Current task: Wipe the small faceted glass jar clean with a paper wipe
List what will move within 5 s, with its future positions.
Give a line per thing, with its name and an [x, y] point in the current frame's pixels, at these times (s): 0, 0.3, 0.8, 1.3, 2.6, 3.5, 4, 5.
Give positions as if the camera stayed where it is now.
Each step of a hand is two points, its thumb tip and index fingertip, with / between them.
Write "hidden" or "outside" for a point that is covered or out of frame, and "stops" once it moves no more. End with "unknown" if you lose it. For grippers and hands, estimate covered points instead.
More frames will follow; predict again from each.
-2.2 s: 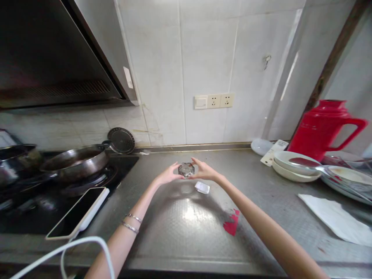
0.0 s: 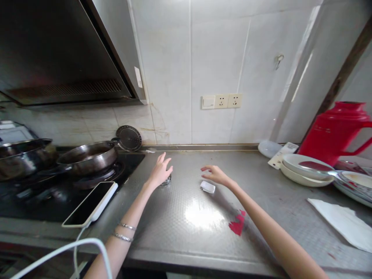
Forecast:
small faceted glass jar: [167, 181] [167, 181] [167, 181] [167, 181] [167, 181] [165, 178] [164, 176] [175, 171]
small white paper wipe: [208, 187] [207, 187] [209, 187] [208, 184] [164, 186] [168, 183] [166, 182] [175, 178]
left hand: [172, 167]/[172, 160] [198, 183]/[196, 177] [205, 188]/[209, 179] [204, 185]/[206, 184] [156, 186]/[156, 188] [165, 188]/[159, 173] [164, 186]/[164, 174] [172, 181]/[171, 168]
right hand: [203, 176]/[200, 171] [211, 185]/[207, 177] [212, 190]/[206, 178] [210, 189]/[206, 179] [171, 185]/[174, 186] [168, 191]/[170, 170] [166, 189]/[166, 171] [176, 182]/[176, 168]

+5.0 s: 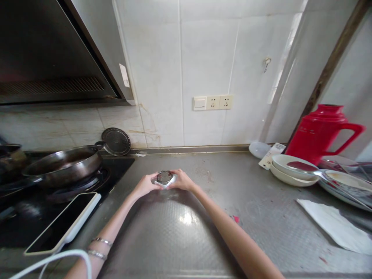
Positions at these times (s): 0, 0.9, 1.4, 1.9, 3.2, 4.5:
small faceted glass jar: [164, 178] [202, 182] [201, 184] [201, 185] [202, 187] [205, 190]
small white paper wipe: [166, 185] [203, 189] [203, 191] [204, 192] [207, 196] [207, 178]
left hand: [162, 189]/[161, 174] [200, 194]/[200, 179] [200, 196]/[200, 181] [201, 197]/[200, 182] [201, 202]/[194, 174] [209, 185]/[209, 180]
right hand: [166, 189]/[167, 173] [205, 194]/[203, 177] [205, 196]/[203, 179] [205, 198]/[203, 180] [214, 195]/[213, 191] [209, 179]/[212, 182]

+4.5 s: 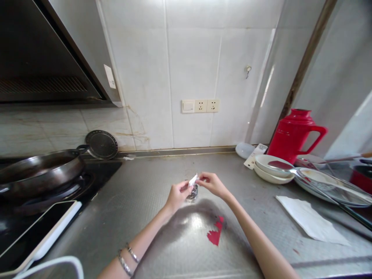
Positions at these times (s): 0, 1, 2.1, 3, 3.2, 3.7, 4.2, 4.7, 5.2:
small faceted glass jar: [191, 192] [189, 189] [188, 187] [186, 182] [185, 181] [186, 183] stops
small white paper wipe: [194, 180] [199, 173] [190, 188] [186, 184] stops
left hand: [194, 187]/[195, 182] [192, 198]/[180, 177] [193, 199]/[187, 180] [192, 193]/[183, 173] stops
right hand: [195, 181]/[198, 184] [201, 172]/[200, 176] [197, 191]/[191, 192] [201, 197]/[189, 189] [200, 198]/[183, 189] [203, 202]/[188, 192] [202, 197]/[190, 190] [201, 201]/[183, 186] [197, 199]/[180, 186]

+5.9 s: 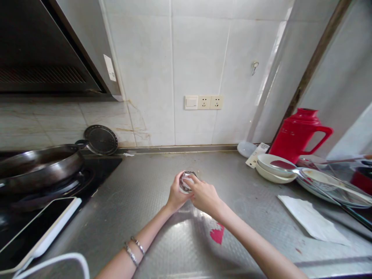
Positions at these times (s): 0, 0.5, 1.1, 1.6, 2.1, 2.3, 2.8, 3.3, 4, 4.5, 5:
small white paper wipe: [187, 184] [187, 184] [187, 179] [187, 183] [187, 183] [187, 184] [185, 188] [190, 186] [192, 186] [187, 189] [193, 192]
right hand: [196, 195]/[184, 181] [198, 194]/[182, 184] [195, 189]/[190, 188] [195, 187]/[192, 190] [196, 190]/[186, 188] [199, 190]/[189, 188] [194, 205]/[181, 193] [195, 194]/[192, 195] [204, 192]/[200, 193] [190, 201]/[185, 194] [196, 198]/[194, 198]

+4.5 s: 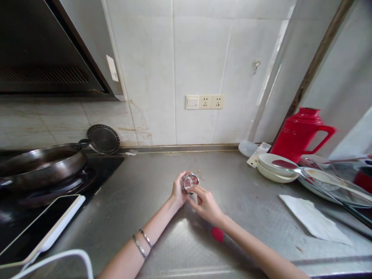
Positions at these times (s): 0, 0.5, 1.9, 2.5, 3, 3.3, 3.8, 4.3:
small faceted glass jar: [190, 183] [192, 186] [190, 184] [195, 177] [190, 191] [195, 189] [194, 184] [193, 179]
small white paper wipe: [188, 188] [194, 190] [187, 185] [196, 178] [195, 192] [198, 188] [191, 184] [195, 184]
left hand: [186, 172]/[191, 174] [183, 169]/[194, 175] [185, 173]/[192, 178] [183, 170]/[197, 173] [190, 170]/[203, 184] [194, 176]/[198, 182] [188, 174]/[195, 177] [185, 170]/[193, 172]
right hand: [191, 199]/[186, 192] [197, 196]/[195, 196] [193, 200]/[187, 197] [202, 187]/[196, 182] [202, 198]/[197, 197] [205, 194]/[205, 195] [201, 206]/[188, 193] [197, 190]/[193, 189]

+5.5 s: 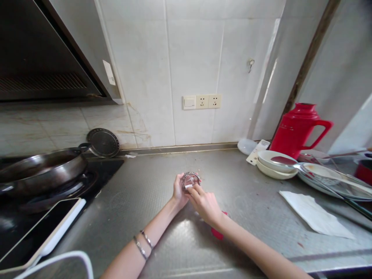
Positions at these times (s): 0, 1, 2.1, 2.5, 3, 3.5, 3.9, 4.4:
small faceted glass jar: [191, 183] [193, 185] [190, 184] [190, 185] [184, 177] [188, 176] [189, 194] [187, 183]
small white paper wipe: [188, 187] [195, 188] [193, 186] [193, 185] [182, 182] [189, 181] [193, 195] [190, 185]
left hand: [184, 174]/[197, 176] [190, 174]/[198, 180] [183, 168]/[196, 172] [188, 172]/[197, 178] [178, 168]/[188, 170] [180, 168]/[190, 166] [189, 172]/[198, 181] [187, 171]/[191, 175]
right hand: [189, 196]/[187, 192] [201, 198]/[199, 197] [200, 189]/[199, 192] [202, 189]/[203, 191] [191, 197]/[179, 186] [190, 187]/[189, 186] [199, 195]/[195, 199] [202, 189]/[197, 191]

